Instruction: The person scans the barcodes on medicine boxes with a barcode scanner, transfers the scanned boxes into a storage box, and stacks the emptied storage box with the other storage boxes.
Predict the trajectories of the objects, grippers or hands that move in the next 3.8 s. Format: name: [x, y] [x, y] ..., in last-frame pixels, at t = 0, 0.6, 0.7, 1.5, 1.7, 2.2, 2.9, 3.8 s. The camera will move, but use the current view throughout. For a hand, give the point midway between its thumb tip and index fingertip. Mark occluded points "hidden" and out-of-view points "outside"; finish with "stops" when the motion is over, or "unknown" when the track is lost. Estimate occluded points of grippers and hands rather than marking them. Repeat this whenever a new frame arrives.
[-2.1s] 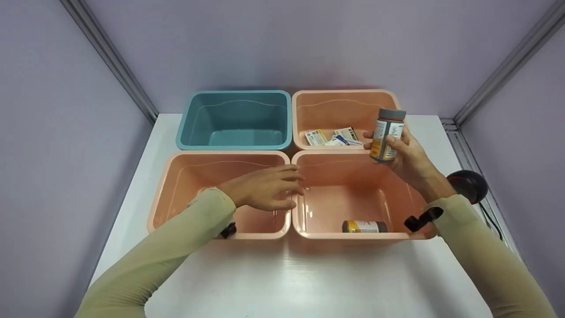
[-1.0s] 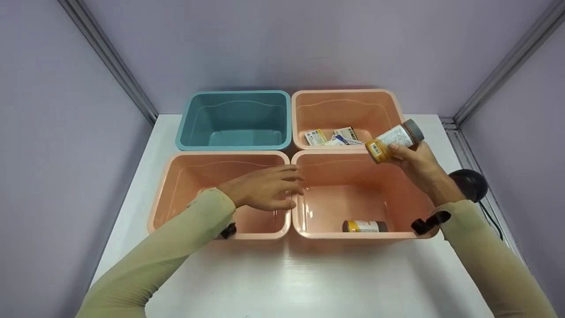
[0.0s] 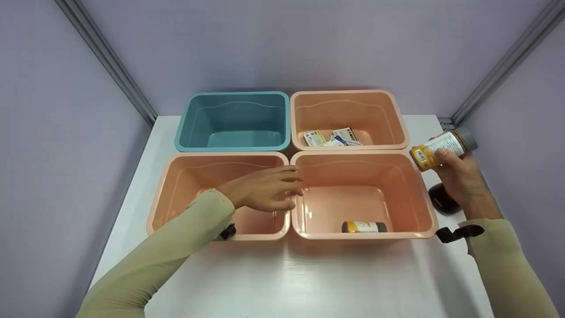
gray-capped medicine bottle with white and yellow label: [442, 148] [467, 166] [464, 172] [468, 209] [463, 211] [457, 210] [462, 202] [464, 208]
right hand: [434, 142] [472, 154] [469, 161] [472, 199] [467, 201] [458, 202] [462, 201] [466, 202]

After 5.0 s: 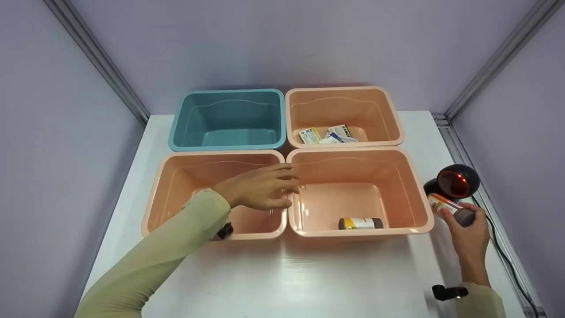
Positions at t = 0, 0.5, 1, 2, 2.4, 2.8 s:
gray-capped medicine bottle with white and yellow label: [450, 209] [456, 205] [458, 204] [456, 204] [464, 163] [400, 122]
right hand: [449, 204] [457, 201] [459, 201] [459, 199] [466, 158] [402, 117]

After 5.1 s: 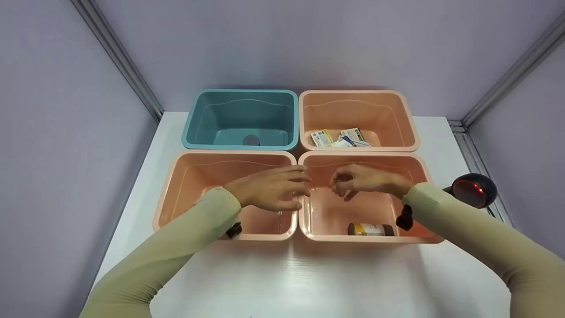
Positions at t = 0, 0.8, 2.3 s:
gray-capped medicine bottle with white and yellow label: [370, 230] [364, 218] [367, 159]
right hand: [332, 188] [358, 220] [367, 157]

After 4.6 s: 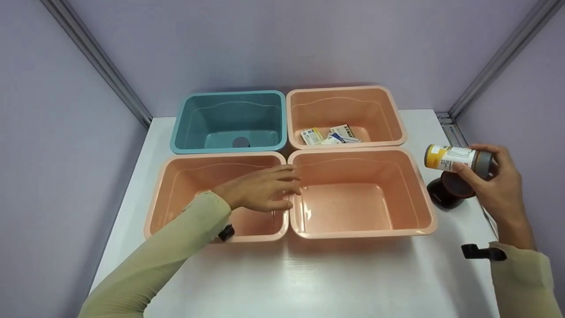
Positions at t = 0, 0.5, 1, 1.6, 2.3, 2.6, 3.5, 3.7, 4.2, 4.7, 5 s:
gray-capped medicine bottle with white and yellow label: [458, 160] [467, 188] [461, 202] [457, 202] [454, 201] [454, 202] [455, 202] [453, 203] [453, 207] [459, 185] [447, 144]
right hand: [460, 155] [471, 180] [467, 192] [458, 195] [454, 202] [454, 205] [457, 195] [456, 197] [455, 199] [463, 178] [448, 137]

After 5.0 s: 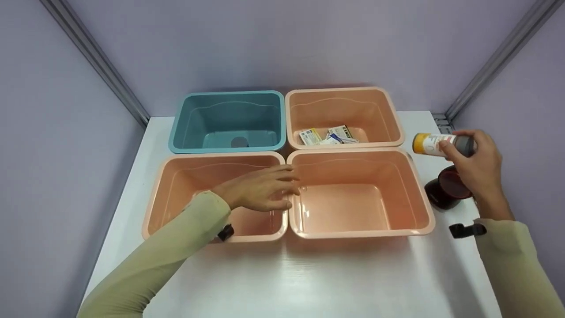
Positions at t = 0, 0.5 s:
gray-capped medicine bottle with white and yellow label: [444, 145] [362, 105]
right hand: [445, 138] [361, 99]

